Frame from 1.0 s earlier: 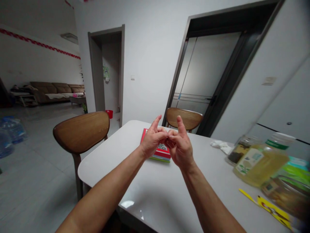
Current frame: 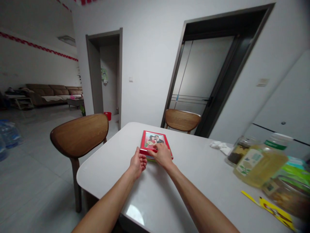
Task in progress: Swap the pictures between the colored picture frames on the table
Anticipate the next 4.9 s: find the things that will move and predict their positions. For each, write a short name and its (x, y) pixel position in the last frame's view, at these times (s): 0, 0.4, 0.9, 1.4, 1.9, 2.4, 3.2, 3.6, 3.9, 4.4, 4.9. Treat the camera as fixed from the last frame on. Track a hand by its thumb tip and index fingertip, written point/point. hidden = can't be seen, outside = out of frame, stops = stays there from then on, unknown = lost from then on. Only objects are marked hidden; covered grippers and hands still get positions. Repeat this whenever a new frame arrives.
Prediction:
red picture frame: (156, 144) (153, 153) (170, 205) (161, 200) (161, 200) (161, 200) (161, 198) (161, 196) (161, 194) (161, 193) (167, 202)
brown backing board with stand: hidden hidden (172, 202) (162, 199) (162, 197) (161, 197) (159, 196) (160, 194) (161, 192) (162, 192) (155, 184)
wedding photo with red dress: (155, 141) (155, 151) hidden hidden hidden hidden hidden hidden hidden hidden hidden
left hand: (139, 146)/(146, 158) (156, 160)/(156, 158) outside outside/(179, 229) (149, 203)/(147, 181) (144, 196)/(142, 176) (140, 191)/(143, 176) (140, 191)/(143, 175) (142, 190)/(145, 175) (145, 190)/(145, 174) (144, 177)/(145, 176)
right hand: (151, 147)/(154, 151) (157, 166)/(156, 157) (192, 192)/(183, 179) (177, 193)/(173, 179) (176, 194)/(170, 186) (167, 187)/(164, 182) (156, 171)/(155, 170) (160, 201)/(153, 191) (158, 211)/(154, 205) (162, 200)/(161, 184) (162, 189)/(161, 177)

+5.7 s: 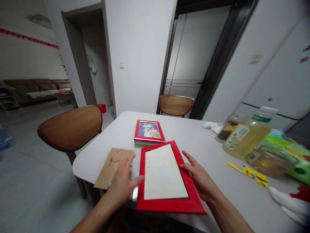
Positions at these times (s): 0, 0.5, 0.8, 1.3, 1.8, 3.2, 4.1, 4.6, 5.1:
red picture frame: (166, 176) (166, 177) (167, 178) (164, 176) (164, 176) (164, 176) (164, 176) (164, 173) (162, 170)
brown backing board with stand: (115, 168) (115, 168) (115, 168) (115, 168) (115, 168) (115, 168) (161, 176) (163, 171) (160, 168)
wedding photo with red dress: (164, 173) (145, 156) (139, 169) (141, 171) (143, 149) (163, 174) hidden hidden hidden
left hand: (138, 174)/(134, 155) (143, 169)/(145, 152) (124, 173)/(121, 161) (134, 189)/(140, 170) (136, 167)/(139, 156) (134, 204)/(138, 177) (158, 200)/(158, 184) (160, 196)/(159, 186) (160, 206)/(155, 192)
right hand: (180, 163)/(182, 152) (178, 165)/(180, 153) (181, 169)/(181, 159) (166, 166)/(167, 157) (156, 154)/(157, 147) (164, 166)/(163, 160) (177, 192)/(169, 176) (177, 188)/(171, 177) (165, 196)/(158, 189)

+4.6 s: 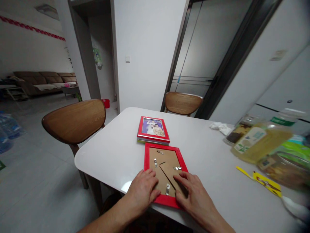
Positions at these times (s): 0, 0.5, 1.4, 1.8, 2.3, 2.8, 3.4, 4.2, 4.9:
red picture frame: (167, 172) (164, 169) (165, 172) (164, 172) (165, 171) (163, 173) (164, 175) (200, 161) (208, 166)
brown backing board with stand: (167, 171) (163, 168) (164, 170) (163, 172) (162, 170) (160, 171) (162, 173) hidden hidden
wedding photo with red dress: hidden hidden hidden hidden hidden hidden hidden (201, 159) (207, 164)
left hand: (161, 196)/(161, 185) (160, 205)/(155, 191) (158, 205)/(155, 192) (158, 204)/(155, 192) (156, 205)/(155, 192) (157, 207)/(155, 194) (160, 212)/(156, 188) (195, 172)/(182, 149) (191, 170)/(191, 159)
right hand: (179, 189)/(173, 176) (166, 196)/(159, 187) (178, 170)/(173, 169) (180, 172)/(175, 169) (154, 161)/(150, 162) (152, 163)/(148, 163) (160, 146)/(161, 148) (212, 163)/(211, 155) (223, 163)/(221, 160)

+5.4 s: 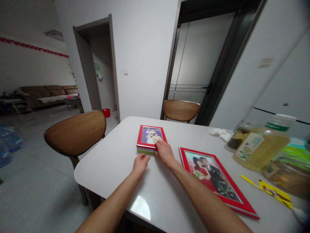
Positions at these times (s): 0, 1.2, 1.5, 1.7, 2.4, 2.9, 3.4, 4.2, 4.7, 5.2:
red picture frame: (152, 137) (160, 187) (159, 183) (157, 182) (157, 187) (156, 182) (156, 184) (160, 181) (161, 186) (161, 186)
brown backing board with stand: hidden (158, 183) (157, 180) (155, 181) (157, 185) (156, 181) (157, 182) (158, 179) (161, 172) (126, 166)
purple wedding photo: (152, 136) hidden hidden hidden hidden hidden hidden hidden hidden (153, 176)
cream printed insert sheet: hidden hidden hidden hidden hidden hidden hidden hidden (170, 203) (175, 193)
left hand: (151, 154)/(148, 154) (170, 232)/(176, 211) (168, 226)/(172, 208) (163, 219)/(163, 197) (152, 222)/(146, 207) (156, 222)/(150, 206) (151, 223)/(148, 206) (156, 214)/(149, 205) unknown
right hand: (155, 150)/(154, 145) (179, 190)/(179, 180) (176, 188)/(177, 184) (174, 191)/(172, 187) (168, 176)/(166, 176) (155, 200)/(152, 201) (143, 171)/(143, 173) (160, 181)/(164, 174) (168, 183)/(172, 177) (183, 186)/(186, 180)

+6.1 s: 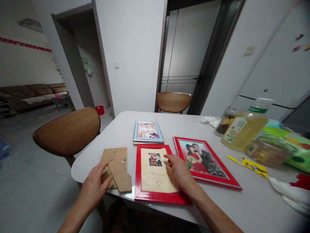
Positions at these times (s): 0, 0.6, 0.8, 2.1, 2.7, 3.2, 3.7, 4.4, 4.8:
red picture frame: (158, 172) (159, 169) (161, 170) (150, 176) stops
purple wedding photo: hidden hidden hidden (128, 169) (170, 169) (167, 160) hidden hidden hidden
cream printed insert sheet: (158, 170) (156, 169) (148, 164) hidden (144, 170) (150, 171) (151, 170) (148, 172) (142, 169)
left hand: (111, 175)/(110, 165) (164, 197)/(154, 169) (170, 188)/(167, 162) (128, 189)/(134, 169) (139, 169)/(134, 157) (151, 198)/(149, 176) (152, 198)/(152, 176) (152, 198)/(155, 181) (120, 199)/(121, 173)
right hand: (168, 163)/(163, 156) (171, 159)/(172, 148) (167, 155)/(171, 140) (138, 161)/(136, 153) (164, 158)/(160, 151) (168, 160)/(160, 156) (169, 159)/(164, 160) (164, 161)/(166, 160) (137, 170)/(136, 164)

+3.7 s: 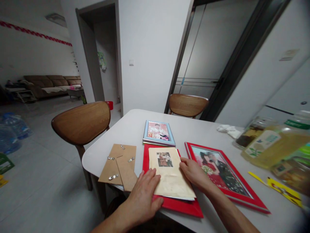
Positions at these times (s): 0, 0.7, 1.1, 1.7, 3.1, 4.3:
red picture frame: (168, 178) (168, 178) (168, 178) (168, 178) (164, 172) (161, 173)
brown backing board with stand: (119, 164) (119, 164) (119, 164) (143, 164) (164, 170) (163, 171)
left hand: (161, 200)/(162, 177) (162, 201)/(165, 183) (127, 195)/(130, 169) (132, 187)/(133, 171) (158, 206)/(156, 191) (160, 206)/(157, 189)
right hand: (181, 163)/(175, 164) (176, 165)/(177, 164) (146, 169)/(146, 162) (152, 183)/(147, 168) (165, 197)/(158, 190) (150, 165)/(148, 168)

